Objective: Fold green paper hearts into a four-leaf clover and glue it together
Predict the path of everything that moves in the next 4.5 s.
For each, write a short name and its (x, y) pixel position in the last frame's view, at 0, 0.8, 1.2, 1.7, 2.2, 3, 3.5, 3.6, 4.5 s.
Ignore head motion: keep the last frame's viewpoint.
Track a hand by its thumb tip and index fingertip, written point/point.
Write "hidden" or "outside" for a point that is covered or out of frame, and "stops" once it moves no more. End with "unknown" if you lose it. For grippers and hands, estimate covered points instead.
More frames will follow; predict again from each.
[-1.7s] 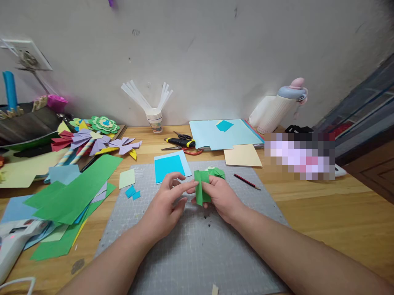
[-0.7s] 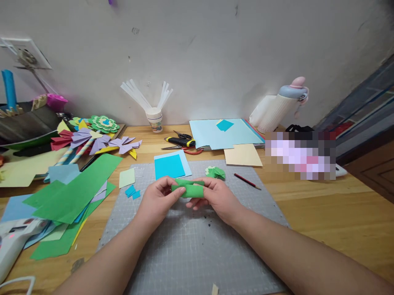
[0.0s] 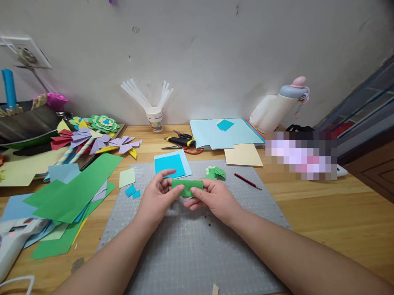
left hand: (184, 185)/(177, 174) (184, 184)/(180, 193) (185, 184)/(178, 195) (184, 184)/(180, 192) (184, 184)/(182, 192) (185, 184)/(178, 193) (183, 183)/(179, 188) (184, 185)/(179, 189) (190, 191)/(180, 198)
right hand: (189, 189)/(185, 190) (189, 187)/(187, 190) (189, 187)/(187, 189) (189, 186)/(187, 190) (189, 186)/(187, 189) (190, 187)/(187, 190) (187, 194)/(190, 198) (186, 196)/(192, 201) (192, 191)/(197, 200)

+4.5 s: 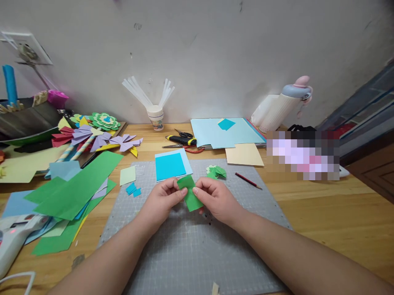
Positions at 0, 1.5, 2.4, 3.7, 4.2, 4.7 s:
small green origami paper: (190, 193) (192, 186) (192, 190) (190, 179) (187, 189) (188, 193)
left hand: (191, 189)/(180, 197) (189, 186)/(181, 201) (188, 187)/(187, 184) (183, 189)/(188, 185) (180, 199)/(184, 200) (189, 203)/(181, 213)
right hand: (192, 190)/(198, 198) (195, 183)/(202, 194) (190, 193)/(197, 197) (201, 177)/(201, 173) (200, 197)/(197, 200) (197, 200)/(201, 203)

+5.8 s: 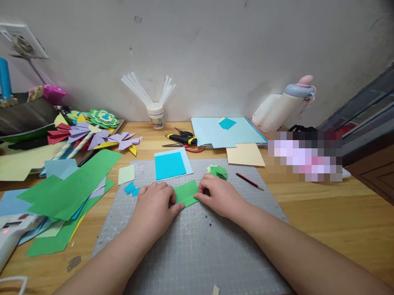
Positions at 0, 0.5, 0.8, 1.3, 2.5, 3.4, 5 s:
left hand: (182, 204)/(172, 206) (180, 204)/(173, 205) (180, 204)/(174, 205) (182, 203)/(190, 203) (179, 210)/(193, 211) (185, 198)/(189, 201) (185, 220)/(195, 216)
right hand: (197, 195)/(203, 197) (198, 195)/(203, 197) (198, 195)/(203, 197) (199, 194)/(199, 192) (204, 207)/(209, 218) (203, 196)/(198, 191) unknown

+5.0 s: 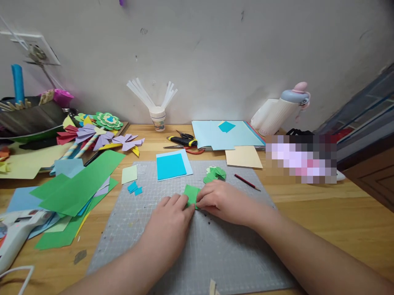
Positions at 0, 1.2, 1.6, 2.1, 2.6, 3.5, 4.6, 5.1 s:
left hand: (185, 217)/(194, 214) (190, 223)/(202, 208) (188, 225)/(203, 210) (189, 224)/(203, 210) (190, 225)/(203, 211) (189, 223)/(202, 210) (190, 224)/(204, 211) (191, 218)/(197, 215)

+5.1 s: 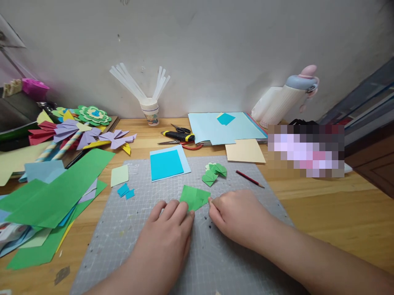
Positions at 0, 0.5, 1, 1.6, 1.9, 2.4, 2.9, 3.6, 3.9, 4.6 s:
small green origami paper: (194, 197) (193, 198) (193, 198) (189, 199) (192, 198) (189, 203) stops
left hand: (189, 225)/(196, 221) (187, 226)/(196, 223) (184, 217)/(194, 212) (181, 205)/(185, 213) (183, 207)/(191, 213) (180, 215)/(192, 218) (187, 221)/(192, 230) (186, 210)/(179, 213) (185, 208)/(180, 211) (180, 208)/(177, 212)
right hand: (213, 204)/(221, 218) (205, 202)/(200, 205) (204, 200)/(205, 203) (200, 207)/(197, 203) (203, 201)/(202, 208) (202, 209)/(195, 212) (206, 220)/(196, 226) (207, 218)/(199, 225) (206, 223)/(195, 225) (206, 225)/(197, 226)

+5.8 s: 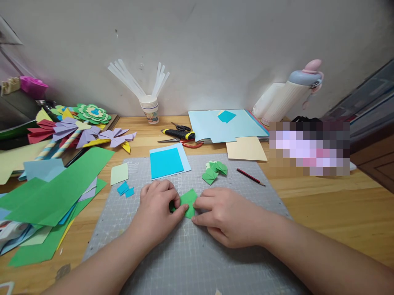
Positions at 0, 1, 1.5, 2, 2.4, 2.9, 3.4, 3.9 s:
small green origami paper: (188, 202) (185, 203) (189, 203) (188, 207) (188, 210) (193, 207) (191, 203) (201, 204)
left hand: (184, 205)/(176, 210) (177, 208)/(175, 203) (181, 214)/(187, 214) (185, 215)/(189, 209) (186, 215)/(189, 209) (183, 213)/(189, 214) (180, 199)/(175, 201) (187, 210)/(184, 207)
right hand: (206, 224)/(200, 227) (204, 225)/(196, 226) (204, 221)/(205, 227) (198, 212)/(191, 203) (198, 206)/(199, 208) (200, 202)/(202, 204) (202, 192)/(199, 187) (195, 201)/(194, 187)

